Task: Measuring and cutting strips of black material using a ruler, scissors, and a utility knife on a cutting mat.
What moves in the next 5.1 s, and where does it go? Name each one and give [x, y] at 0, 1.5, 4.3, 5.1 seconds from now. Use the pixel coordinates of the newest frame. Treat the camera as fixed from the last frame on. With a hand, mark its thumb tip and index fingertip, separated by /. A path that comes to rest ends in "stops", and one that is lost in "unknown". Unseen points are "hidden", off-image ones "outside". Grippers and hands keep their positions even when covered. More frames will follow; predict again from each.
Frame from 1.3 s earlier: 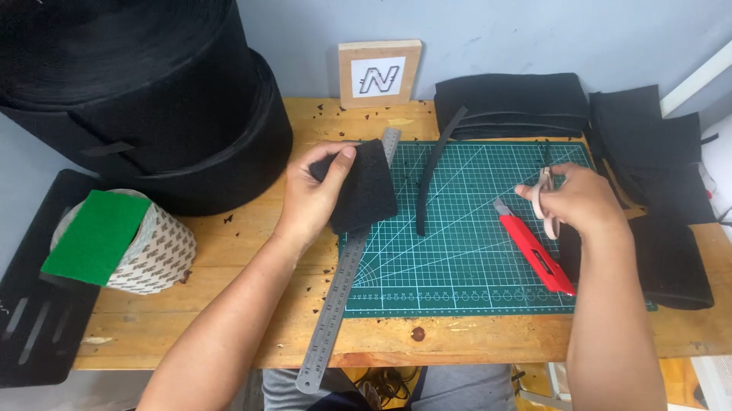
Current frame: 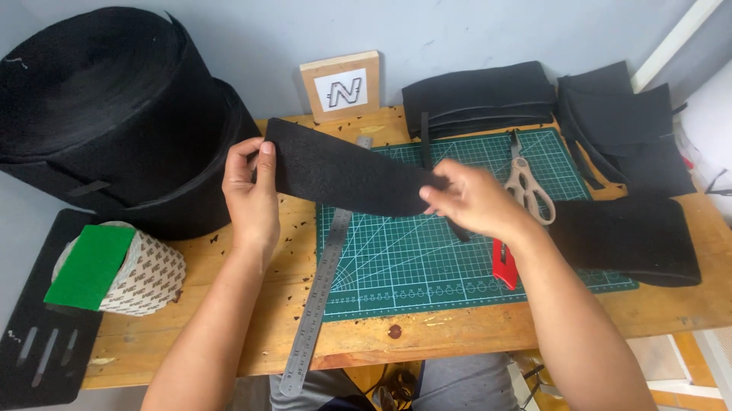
trimmed black fabric piece: [349, 174] [490, 74] [474, 87] [474, 87]
red utility knife: [503, 253] [503, 253] [509, 223] [497, 159]
left hand: [265, 149]/[264, 142] [426, 86]/[421, 88] unknown
right hand: [429, 197]/[429, 189] [552, 63]/[556, 56] [495, 256]/[511, 230] [438, 199]/[452, 177]

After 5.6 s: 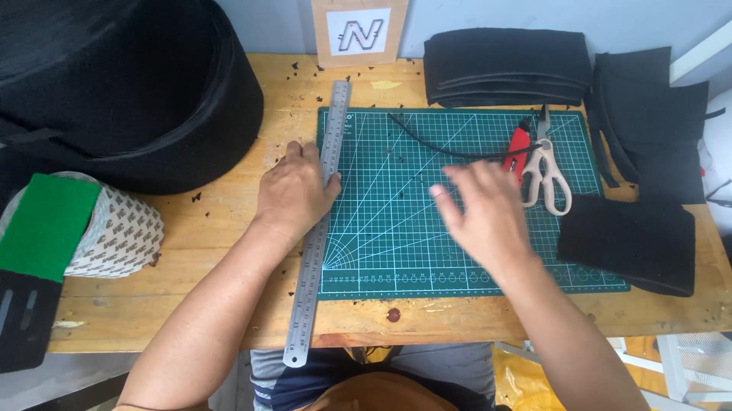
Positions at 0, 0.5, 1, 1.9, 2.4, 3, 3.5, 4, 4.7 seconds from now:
steel ruler: [319, 217] [301, 218] [308, 211] [476, 245] [504, 238] [428, 280] [412, 267] [504, 252] [456, 276]
thin black fabric offcut: [454, 153] [454, 153] [454, 153] [454, 153] [465, 115] [461, 111] stops
left hand: [330, 180]/[311, 160] [324, 182]/[305, 152] [306, 176]/[296, 166] [327, 142]/[336, 141] [326, 139]/[330, 145] [313, 129]/[322, 134] [295, 118]/[304, 123] [308, 125]/[312, 135] [314, 130]/[318, 136]
right hand: [434, 190]/[443, 173] [443, 185]/[453, 159] [424, 195]/[428, 174] [476, 254]/[466, 216] [504, 245]/[501, 207] [438, 288]/[408, 240] [419, 283]/[398, 237] [510, 267]/[509, 226] [462, 293]/[457, 244]

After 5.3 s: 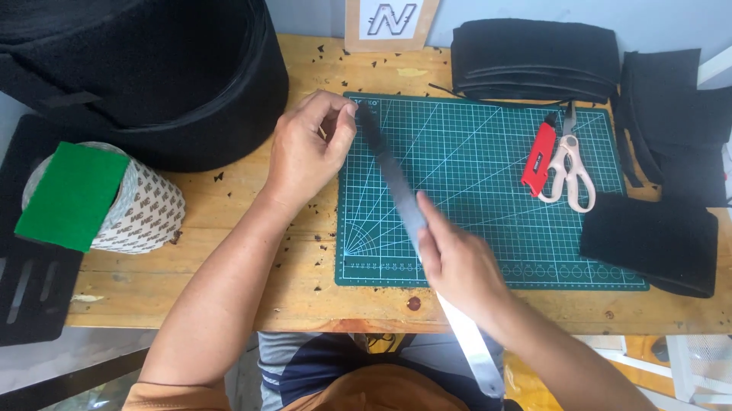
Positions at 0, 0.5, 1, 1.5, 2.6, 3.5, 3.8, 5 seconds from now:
steel ruler: [423, 242] [368, 206] [358, 199] [335, 198] stops
long rectangular black fabric strip: [650, 242] [650, 242] [650, 242] [652, 237] [528, 225] [511, 201] [494, 230] [470, 239]
left hand: [347, 108]/[353, 114] [364, 135]/[367, 130] [364, 174]/[370, 149] [351, 172]/[370, 138] [407, 225]/[423, 216] [372, 183]/[395, 173] [356, 204]/[380, 201] [366, 250]/[373, 211]
right hand: [422, 242]/[413, 203] [368, 210]/[371, 176] [448, 230]/[448, 195] [616, 267]/[618, 233] [442, 266]/[441, 231] [636, 237]/[637, 210] [623, 277]/[612, 258] [412, 257]/[397, 210]

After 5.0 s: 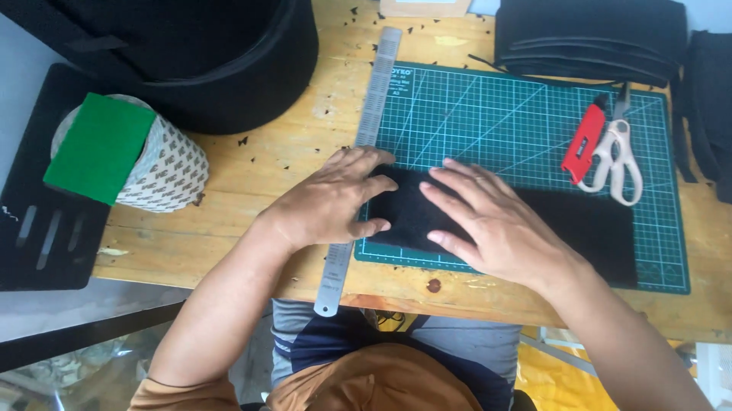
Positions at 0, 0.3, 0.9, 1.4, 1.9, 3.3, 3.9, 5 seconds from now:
long rectangular black fabric strip: [501, 225] [489, 217] [463, 224] [460, 226] [454, 225] [461, 230] [462, 231] [498, 241]
left hand: [387, 229]/[397, 189] [371, 213]/[380, 167] [377, 214]/[385, 160] [375, 220]/[387, 161] [374, 222]/[386, 160] [370, 216]/[385, 158] [379, 226]/[385, 198] [385, 246]/[395, 208]
right hand: [435, 240]/[423, 190] [420, 234]/[404, 195] [418, 236]/[389, 206] [426, 249]/[377, 232] [425, 252]/[377, 235] [421, 262]/[374, 243] [421, 262]/[374, 243] [420, 254]/[395, 235]

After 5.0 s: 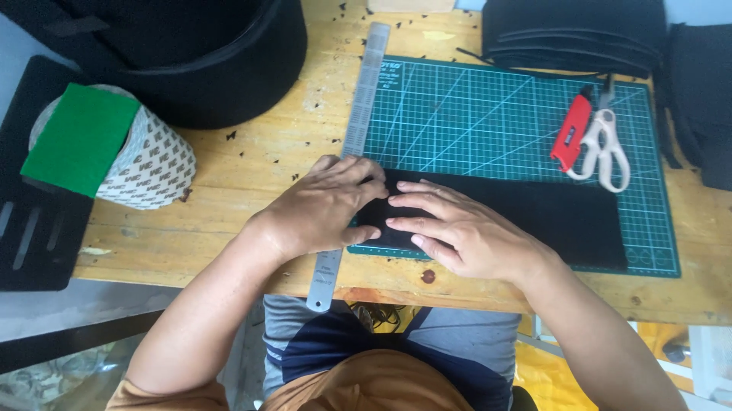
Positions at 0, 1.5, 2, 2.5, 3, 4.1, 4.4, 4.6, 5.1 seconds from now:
left hand: [379, 236]/[387, 199] [414, 240]/[438, 215] [413, 242]/[441, 213] [419, 241]/[445, 207] [416, 240]/[443, 207] [387, 232]/[418, 203] [386, 231]/[411, 204] [382, 233]/[406, 207] [376, 235]/[401, 210]
right hand: [414, 243]/[388, 223] [477, 226]/[455, 212] [539, 237]/[529, 207] [605, 256]/[578, 230] [621, 257]/[587, 230] [572, 239]/[583, 219] stops

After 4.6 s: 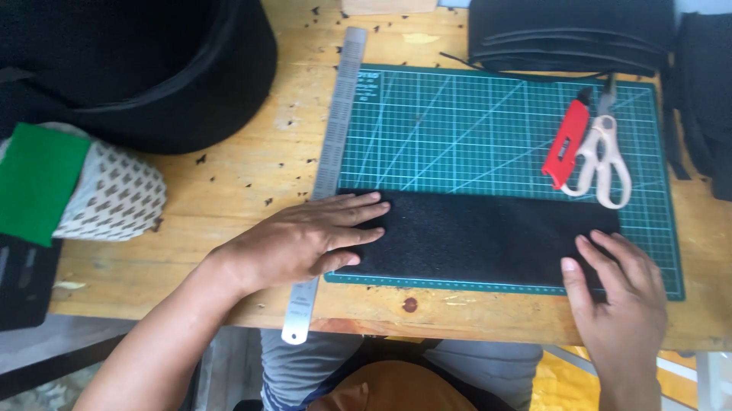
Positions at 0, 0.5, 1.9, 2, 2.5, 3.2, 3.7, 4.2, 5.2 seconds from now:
left hand: [358, 264]/[385, 234] [354, 265]/[380, 237] [367, 268]/[367, 233] [369, 269]/[368, 234] [370, 269]/[373, 233] [367, 263]/[373, 233] [345, 264]/[368, 240] [324, 278]/[357, 240] [339, 279]/[360, 239]
right hand: [569, 262]/[579, 243] [569, 264]/[584, 241] [542, 259]/[563, 233] [546, 260]/[565, 234] [546, 260]/[566, 235] [548, 259]/[566, 233] [548, 261]/[565, 237] [552, 263]/[572, 238] [557, 257]/[575, 235]

